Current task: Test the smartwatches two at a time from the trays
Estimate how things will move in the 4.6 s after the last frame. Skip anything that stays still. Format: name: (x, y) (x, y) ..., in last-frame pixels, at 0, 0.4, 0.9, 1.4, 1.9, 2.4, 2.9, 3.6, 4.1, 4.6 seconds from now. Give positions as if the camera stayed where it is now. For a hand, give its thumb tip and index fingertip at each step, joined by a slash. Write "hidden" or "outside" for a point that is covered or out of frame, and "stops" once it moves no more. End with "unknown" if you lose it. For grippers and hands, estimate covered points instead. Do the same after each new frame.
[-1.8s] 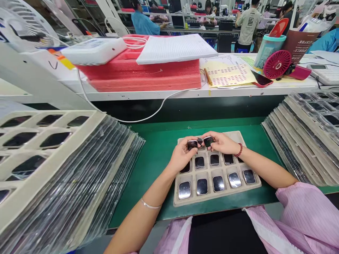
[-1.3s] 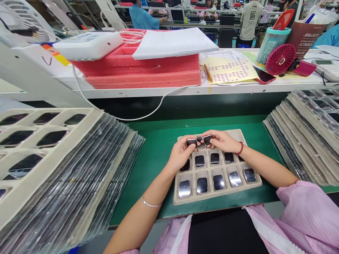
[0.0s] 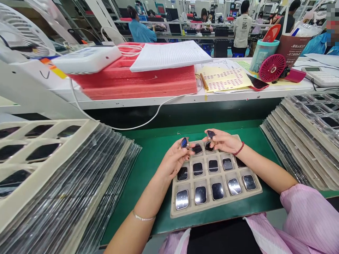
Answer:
square smartwatch: (184, 143) (193, 149) (193, 150) (192, 150) (192, 151) (192, 150) (193, 150) (191, 150) (187, 153) (181, 159)
square smartwatch: (211, 134) (209, 143) (209, 144) (208, 144) (209, 145) (208, 144) (209, 144) (209, 144) (209, 143) (209, 165)
left hand: (187, 146)/(188, 140) (196, 152)/(195, 142) (196, 153)/(197, 142) (195, 155)/(197, 143) (195, 154)/(197, 144) (194, 156)/(196, 144) (195, 156)/(197, 144) (195, 155)/(194, 142) (173, 202)/(211, 185) (182, 175)/(194, 152)
right hand: (211, 137)/(205, 133) (206, 151)/(202, 142) (207, 152)/(201, 144) (209, 152)/(201, 143) (208, 152)/(202, 145) (207, 150)/(201, 144) (207, 151)/(202, 145) (210, 151)/(203, 144) (207, 147)/(202, 140) (215, 162)/(203, 158)

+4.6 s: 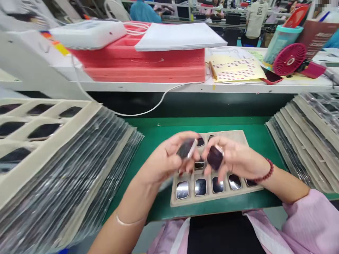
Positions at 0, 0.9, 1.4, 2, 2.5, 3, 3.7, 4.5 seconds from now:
square smartwatch: (186, 149) (196, 141) (196, 138) (195, 135) (195, 138) (195, 137) (200, 139) (200, 140)
square smartwatch: (215, 157) (215, 134) (215, 131) (215, 126) (211, 135) (210, 135) (209, 137) (211, 138)
left hand: (187, 166)/(200, 144) (202, 144)/(201, 136) unknown
right hand: (223, 155)/(208, 150) (215, 142)/(207, 130) unknown

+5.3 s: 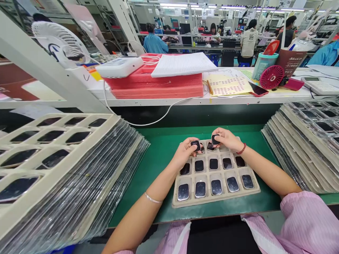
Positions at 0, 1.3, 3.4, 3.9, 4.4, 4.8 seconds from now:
square smartwatch: (195, 145) hidden (224, 146) stops
square smartwatch: (216, 140) (236, 143) hidden (236, 143) stops
square smartwatch: (199, 166) (199, 166) (199, 166) (199, 166) (199, 166) (207, 156)
white calculator: (320, 85) hidden (90, 135) hidden hidden hidden
left hand: (200, 145)/(198, 140) (228, 145)/(228, 145) (105, 145)/(121, 117) unknown
right hand: (213, 139)/(213, 136) (236, 139)/(237, 143) unknown

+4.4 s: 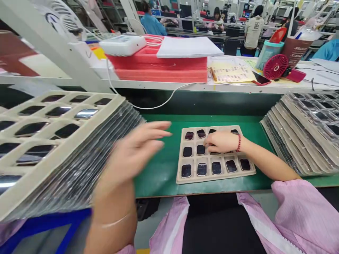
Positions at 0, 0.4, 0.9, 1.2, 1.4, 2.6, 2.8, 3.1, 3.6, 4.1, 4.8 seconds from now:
square smartwatch: (187, 151) (187, 151) (198, 130) (199, 131) (199, 130) (191, 146) stops
square smartwatch: (201, 150) (208, 140) (209, 127) (210, 129) (210, 129) (205, 138) (217, 127) (218, 123) (212, 126) stops
square smartwatch: (214, 148) (214, 148) (214, 148) (214, 148) (214, 148) (214, 148) (214, 148) (213, 140) (200, 131) stops
right hand: (208, 149)/(207, 147) (206, 143)/(210, 139) (211, 127)/(207, 121) (212, 128)/(207, 125) (211, 130)/(206, 125) (203, 136)/(200, 135) (213, 125)/(211, 124) (216, 121)/(214, 119) (213, 125)/(209, 120) (215, 128)/(209, 123) (213, 133)/(207, 124)

